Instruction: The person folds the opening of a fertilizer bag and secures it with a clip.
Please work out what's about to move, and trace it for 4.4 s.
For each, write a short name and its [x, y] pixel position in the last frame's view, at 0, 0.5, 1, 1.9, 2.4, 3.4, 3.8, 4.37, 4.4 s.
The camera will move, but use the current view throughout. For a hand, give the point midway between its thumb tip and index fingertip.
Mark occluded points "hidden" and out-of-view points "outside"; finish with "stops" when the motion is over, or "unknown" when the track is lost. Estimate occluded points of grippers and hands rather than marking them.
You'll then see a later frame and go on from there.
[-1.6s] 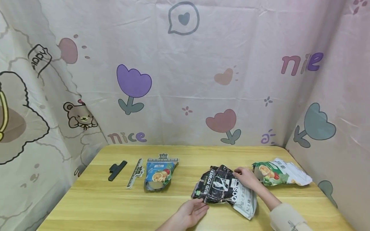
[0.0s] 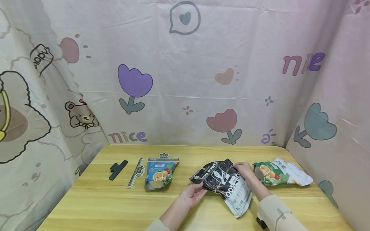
black and white fertilizer bag: [224, 184] [218, 178] [214, 176] [212, 173] [208, 169] [209, 171] stops
left hand: [200, 186] [189, 173] [196, 173] [198, 176] [192, 170] [194, 164] stops
right hand: [232, 167] [229, 165] [229, 164] [227, 164] [226, 168] [229, 169] [229, 171] [220, 168] [219, 168]

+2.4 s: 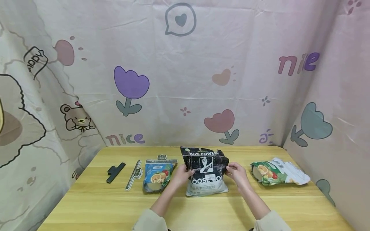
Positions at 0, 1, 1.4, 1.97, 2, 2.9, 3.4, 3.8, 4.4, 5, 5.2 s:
black and white fertilizer bag: [206, 170] [207, 172] [207, 174] [206, 174] [206, 174] [207, 180] [207, 180] [207, 180] [207, 182] stops
left hand: [190, 172] [192, 166] [192, 167] [191, 167] [191, 167] [202, 171] [202, 170] [202, 171] [199, 177] stops
right hand: [224, 169] [227, 170] [227, 172] [218, 169] [217, 169] [213, 171] [209, 171] [210, 171] [206, 177] stops

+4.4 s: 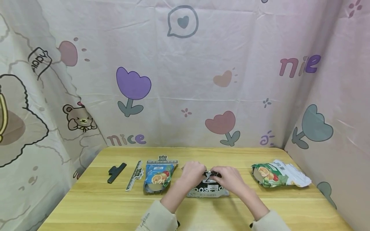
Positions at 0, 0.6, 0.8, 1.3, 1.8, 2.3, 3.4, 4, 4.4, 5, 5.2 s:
right hand: [207, 178] [207, 179] [206, 179] [206, 178] [206, 179] [207, 178] [207, 179] [206, 177] [208, 176] [215, 175] [215, 175]

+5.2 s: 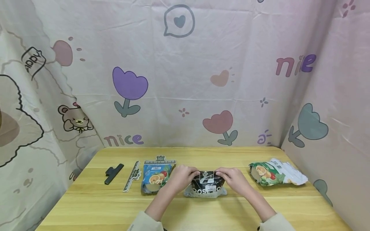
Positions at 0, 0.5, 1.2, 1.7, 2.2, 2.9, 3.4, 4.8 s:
left hand: [196, 175] [192, 174] [186, 173] [194, 175] [201, 174] [199, 174] [196, 173] [193, 172]
right hand: [213, 174] [218, 174] [223, 174] [209, 173] [204, 174] [209, 173] [212, 173] [215, 172]

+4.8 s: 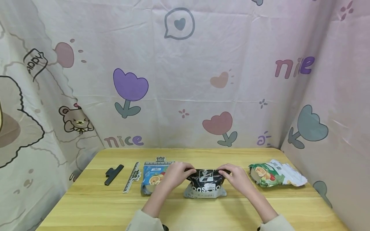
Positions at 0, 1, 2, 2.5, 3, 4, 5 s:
white patterned bag clip: [133, 176] [133, 176] [133, 176] [135, 174] [135, 172] [134, 181] [127, 168]
left hand: [192, 173] [187, 173] [143, 163] [134, 175] [133, 178] [128, 174] [116, 168]

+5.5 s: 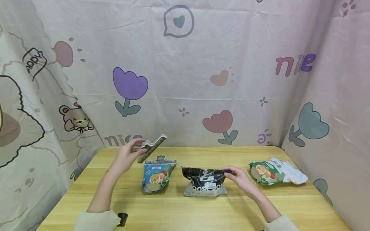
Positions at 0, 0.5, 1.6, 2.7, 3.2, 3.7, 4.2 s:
white patterned bag clip: [152, 148] [184, 144] [205, 157] [212, 171] [211, 170] [212, 170] [210, 167]
left hand: [140, 146] [173, 148] [196, 157] [206, 172] [211, 173] [211, 173] [182, 164]

